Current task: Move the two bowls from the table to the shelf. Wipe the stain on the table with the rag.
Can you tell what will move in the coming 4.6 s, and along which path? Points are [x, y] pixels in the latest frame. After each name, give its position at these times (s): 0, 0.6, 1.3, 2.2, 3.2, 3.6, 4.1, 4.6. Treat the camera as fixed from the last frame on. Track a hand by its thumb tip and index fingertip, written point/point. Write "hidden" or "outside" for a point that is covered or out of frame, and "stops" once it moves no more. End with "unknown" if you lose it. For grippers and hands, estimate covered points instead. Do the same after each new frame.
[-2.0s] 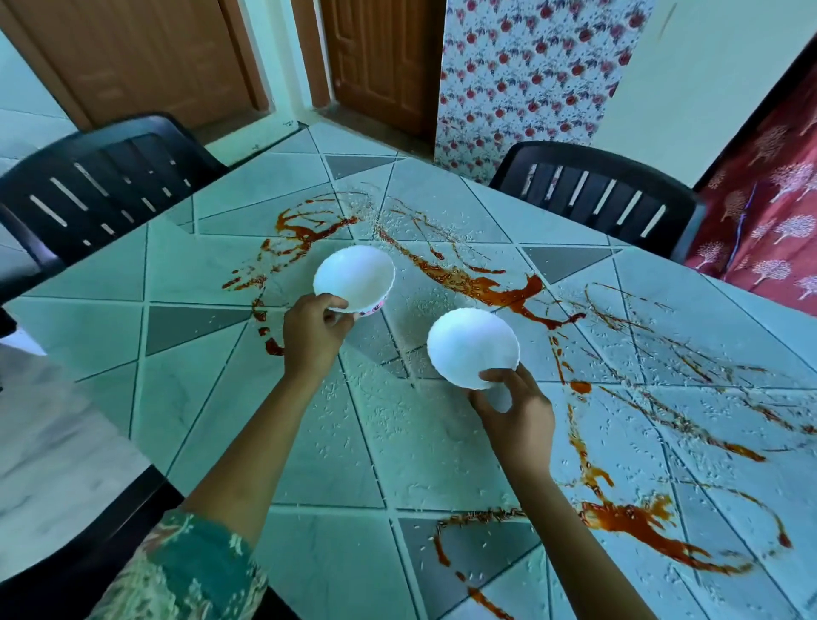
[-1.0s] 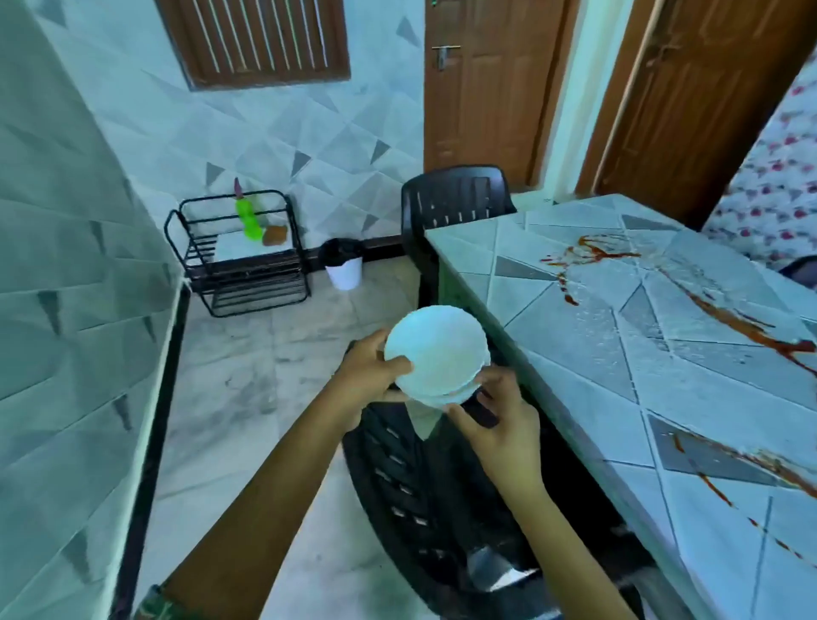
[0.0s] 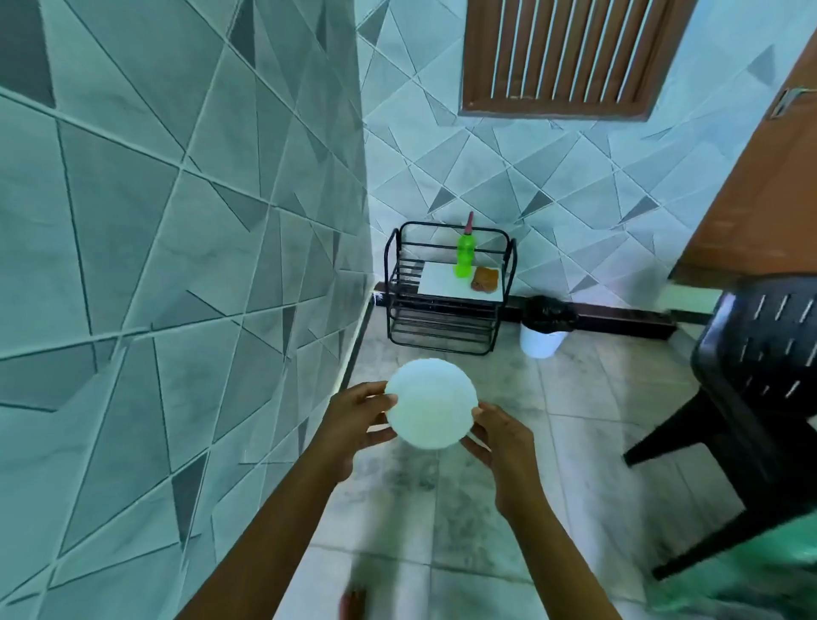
white bowl with pink pattern: [430, 403] [415, 250] [442, 216] [438, 263] stops
orange-brown rag: [485, 279] [485, 279] [485, 279] [485, 279] [484, 276] [488, 260] [507, 202] [554, 197]
left hand: [393, 396]/[397, 387] [394, 247]/[397, 247] [427, 214]/[429, 215] [427, 262]/[428, 262] [482, 275]/[471, 277] [490, 259]/[485, 260] [510, 198]/[511, 202] [559, 189]/[560, 190]
right hand: [475, 410]/[465, 403] [441, 254]/[435, 254] [459, 217]/[457, 217] [443, 268]/[448, 269] [492, 265]/[497, 261] [498, 252]/[503, 247] [527, 200]/[539, 195] [574, 206]/[597, 200]

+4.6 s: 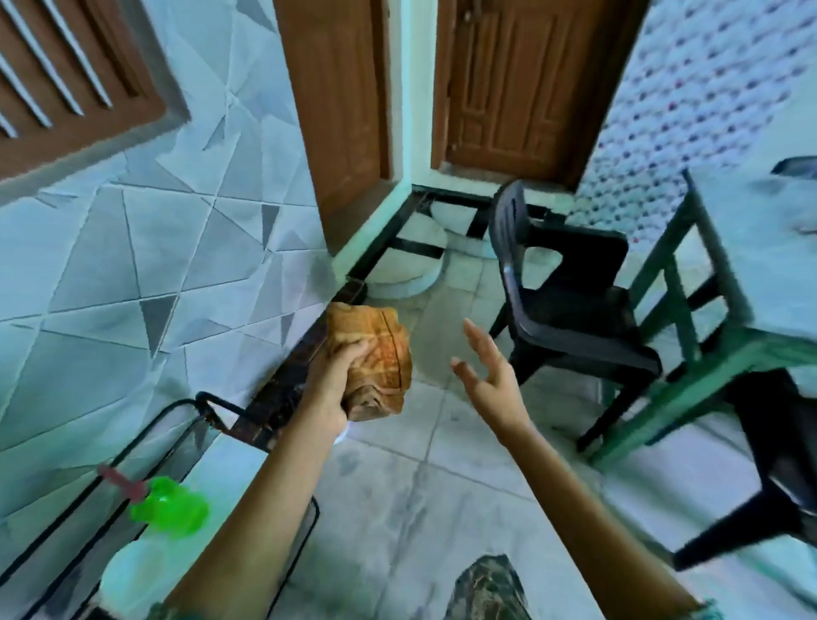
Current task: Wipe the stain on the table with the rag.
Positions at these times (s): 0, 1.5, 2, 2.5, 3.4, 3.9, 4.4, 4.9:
orange-brown rag: [371, 359] outside outside outside outside outside outside outside
left hand: [370, 343]/[365, 338] outside outside outside/[809, 269] outside outside outside outside
right hand: [450, 357]/[461, 318] outside outside outside outside outside outside outside

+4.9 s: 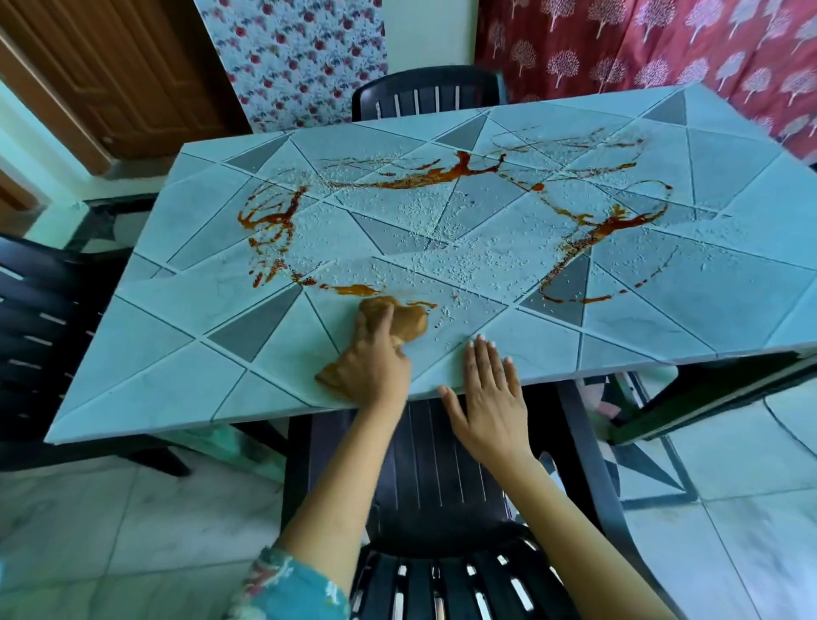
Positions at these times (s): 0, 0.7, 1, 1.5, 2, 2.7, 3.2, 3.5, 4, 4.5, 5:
orange-brown rag: [378, 339] [364, 309] [175, 294] [255, 281] [220, 260] [244, 233] [286, 233] [257, 289] [252, 286] [329, 244] [358, 233]
left hand: [395, 347]/[390, 304] [366, 304]/[355, 268] [181, 287]/[172, 257] [258, 281]/[261, 250] [229, 262]/[233, 230] [245, 232]/[245, 207] [286, 229]/[291, 211] [263, 284]/[270, 261] [242, 282]/[283, 276] [322, 243]/[355, 232] [356, 236]/[383, 216]
right hand: [447, 380]/[478, 353] [418, 380]/[452, 336] [300, 351]/[347, 316] [294, 346]/[345, 335] [297, 350]/[343, 328] [295, 347]/[342, 328] [294, 345]/[342, 327] [294, 346]/[341, 327] [345, 336]/[391, 322] [353, 342]/[398, 327] [354, 342]/[397, 325]

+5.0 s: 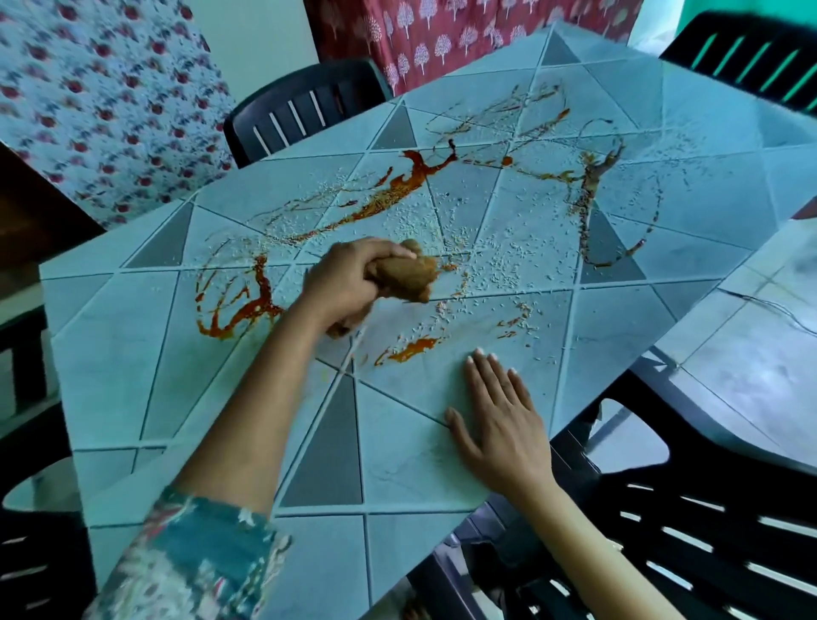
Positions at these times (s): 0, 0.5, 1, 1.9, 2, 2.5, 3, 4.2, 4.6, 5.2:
orange-brown rag: [389, 281] [411, 294] [392, 326] [310, 304] [225, 327] [187, 367] [208, 318] [249, 257] [88, 273] [133, 238]
left hand: [387, 286]/[415, 250] [413, 295]/[438, 266] [376, 320]/[418, 306] [317, 311]/[319, 267] [231, 325]/[224, 292] [210, 369]/[190, 323] [216, 314]/[200, 274] [257, 261]/[249, 218] [101, 269]/[82, 237] [136, 235]/[122, 198]
right hand: [451, 404]/[474, 361] [450, 404]/[474, 362] [451, 405]/[479, 365] [397, 409]/[434, 352] [347, 405]/[385, 346] [305, 387]/[344, 347] [307, 386]/[345, 344] [287, 360]/[325, 322] [282, 343]/[322, 304] [283, 345]/[322, 307]

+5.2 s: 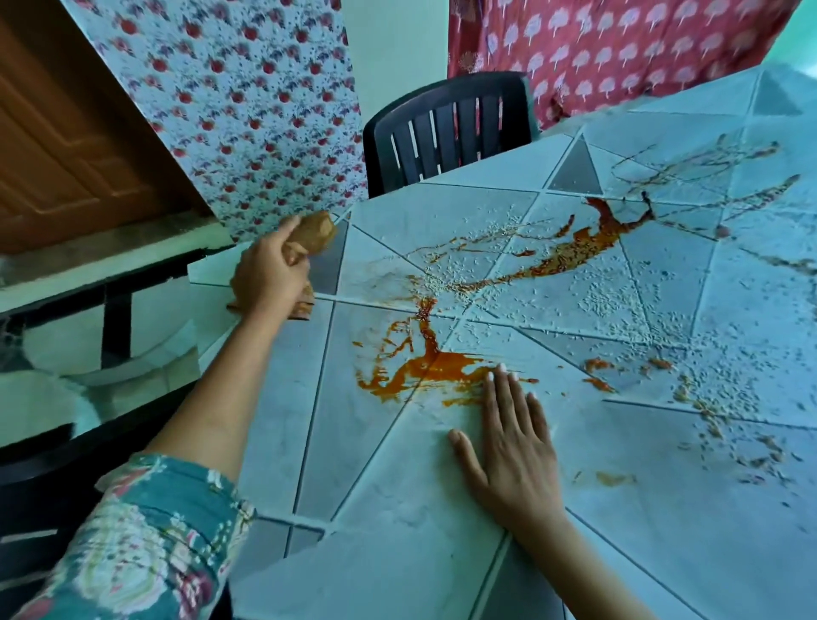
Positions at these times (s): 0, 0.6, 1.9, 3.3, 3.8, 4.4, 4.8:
orange-brown rag: [296, 258] [369, 252] [469, 227] [542, 280] [476, 278] [357, 307] [484, 321]
left hand: [300, 257]/[293, 214] [373, 251]/[373, 205] [465, 232]/[483, 190] [523, 282]/[571, 246] [477, 285]/[496, 245] [360, 304]/[365, 267] [479, 323]/[503, 277]
right hand: [456, 423]/[495, 379] [464, 413]/[497, 364] [479, 403]/[515, 359] [488, 398]/[510, 365] [548, 443]/[571, 400] stops

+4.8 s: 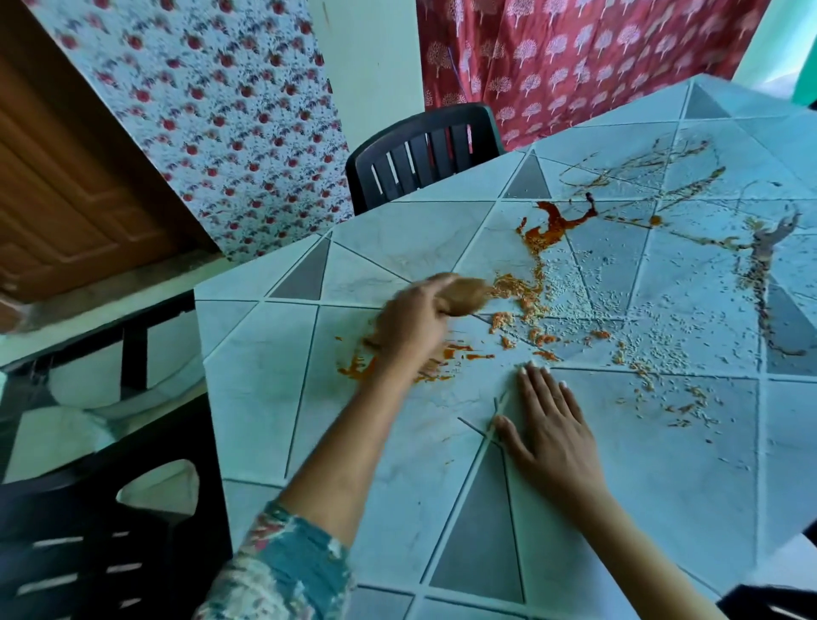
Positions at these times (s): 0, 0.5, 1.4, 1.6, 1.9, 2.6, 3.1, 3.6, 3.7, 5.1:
orange-brown rag: [440, 309] [478, 339] [395, 369] [499, 390] [419, 418] [505, 345] [465, 380] [609, 356] [529, 380] [455, 290]
left hand: [436, 311]/[453, 271] [482, 341]/[495, 302] [400, 371]/[405, 329] [500, 389]/[512, 340] [435, 417]/[414, 374] [520, 352]/[509, 315] [475, 373]/[461, 333] [615, 352]/[602, 312] [535, 376]/[519, 334] [459, 291]/[458, 255]
right hand: [500, 408]/[528, 374] [532, 424]/[558, 398] [561, 446]/[585, 397] [562, 446]/[585, 404] [562, 447]/[577, 416] [644, 463]/[663, 410] [642, 460]/[664, 417] [666, 462]/[676, 422] [680, 466]/[692, 426] [616, 436]/[623, 399]

